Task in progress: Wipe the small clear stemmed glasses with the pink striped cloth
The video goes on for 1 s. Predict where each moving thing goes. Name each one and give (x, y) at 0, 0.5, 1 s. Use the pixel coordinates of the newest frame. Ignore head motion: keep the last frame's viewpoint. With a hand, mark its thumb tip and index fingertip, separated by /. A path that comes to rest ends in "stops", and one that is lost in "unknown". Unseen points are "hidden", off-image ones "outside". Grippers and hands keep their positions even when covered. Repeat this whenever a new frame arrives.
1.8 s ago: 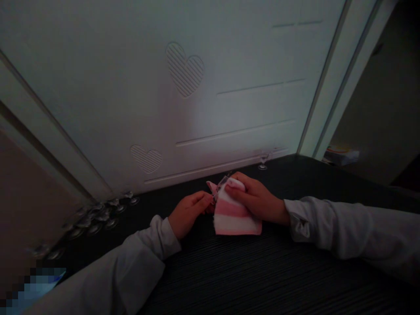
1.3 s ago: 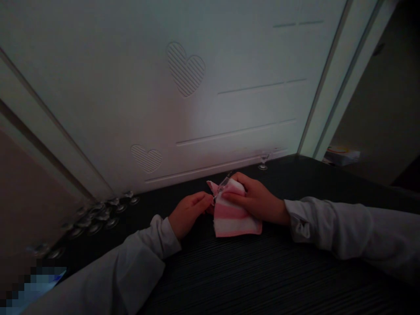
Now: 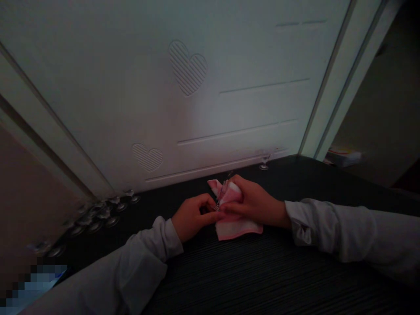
left hand: (225, 215)/(218, 213) (221, 209)/(216, 209) (205, 185)/(215, 212)
right hand: (225, 206)/(228, 195) (228, 194)/(227, 194) (230, 198)/(223, 194)

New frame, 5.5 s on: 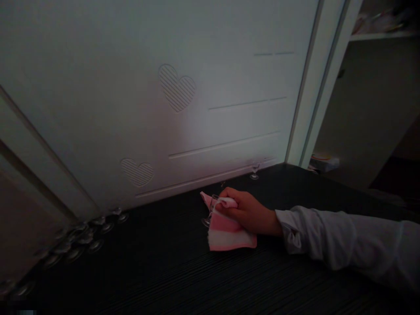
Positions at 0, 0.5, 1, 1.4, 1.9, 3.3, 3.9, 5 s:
right hand: (218, 207)/(222, 208) (221, 200)/(220, 204) (222, 203)/(218, 200) (218, 208)/(219, 203) (223, 208)/(211, 195) (218, 207)/(212, 201) (218, 208)/(217, 210) (218, 208)/(212, 208)

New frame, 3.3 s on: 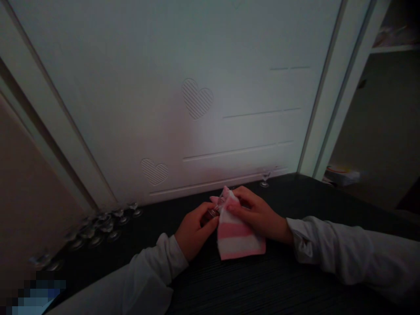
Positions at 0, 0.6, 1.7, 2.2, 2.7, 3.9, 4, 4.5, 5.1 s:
left hand: (221, 219)/(222, 213) (221, 221)/(224, 212) (217, 220)/(220, 208) (220, 226)/(221, 213) (219, 226)/(222, 213) (224, 229)/(228, 216) (225, 230)/(229, 217) (223, 225)/(226, 217) (220, 216)/(222, 221)
right hand: (230, 207)/(225, 202) (230, 209)/(229, 210) (230, 209)/(224, 208) (230, 212)/(224, 210) (230, 214)/(227, 213) (229, 216)/(229, 214) (229, 216)/(229, 214) (232, 207)/(229, 213) (230, 213)/(231, 210)

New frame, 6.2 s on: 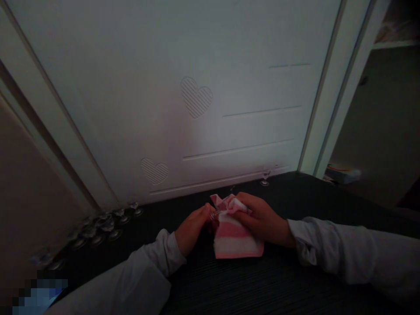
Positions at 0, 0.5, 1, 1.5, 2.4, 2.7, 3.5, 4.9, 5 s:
left hand: (211, 203)/(219, 221) (222, 219)/(212, 209) (222, 217)/(217, 216) (219, 211)/(219, 216) (209, 200)/(218, 226) (216, 210)/(217, 210) (223, 224)/(221, 212) stops
right hand: (232, 212)/(230, 213) (231, 208)/(228, 206) (230, 210)/(228, 204) (231, 208)/(229, 204) (231, 211)/(231, 213) (231, 210)/(229, 209) (231, 212)/(231, 207) (232, 213)/(235, 208) (232, 213)/(235, 209)

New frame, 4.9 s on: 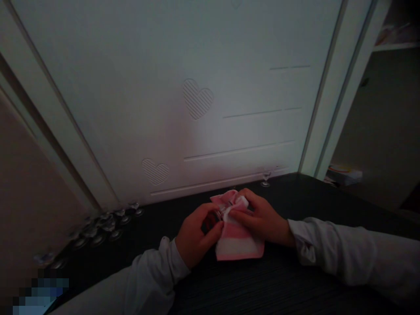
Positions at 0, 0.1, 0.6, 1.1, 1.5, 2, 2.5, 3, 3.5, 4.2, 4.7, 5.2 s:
left hand: (221, 224)/(221, 211) (220, 224)/(222, 212) (218, 225)/(225, 217) (215, 223)/(226, 220) (212, 223)/(225, 223) (219, 225)/(228, 230) (224, 232)/(228, 235) (220, 224)/(225, 228) (217, 222)/(226, 221) (217, 222)/(222, 213) (218, 220)/(219, 210) (217, 212)/(220, 221)

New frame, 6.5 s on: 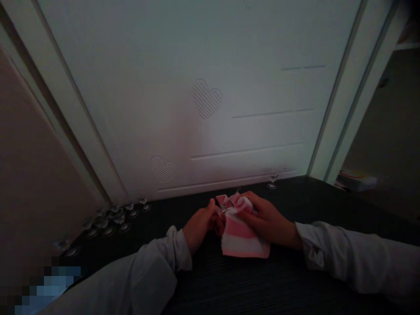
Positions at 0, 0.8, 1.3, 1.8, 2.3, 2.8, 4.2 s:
left hand: (215, 199)/(226, 223) (225, 217)/(218, 205) (225, 213)/(221, 204) (222, 207)/(220, 211) (214, 200)/(221, 219) (223, 210)/(220, 201) (221, 209)/(221, 204)

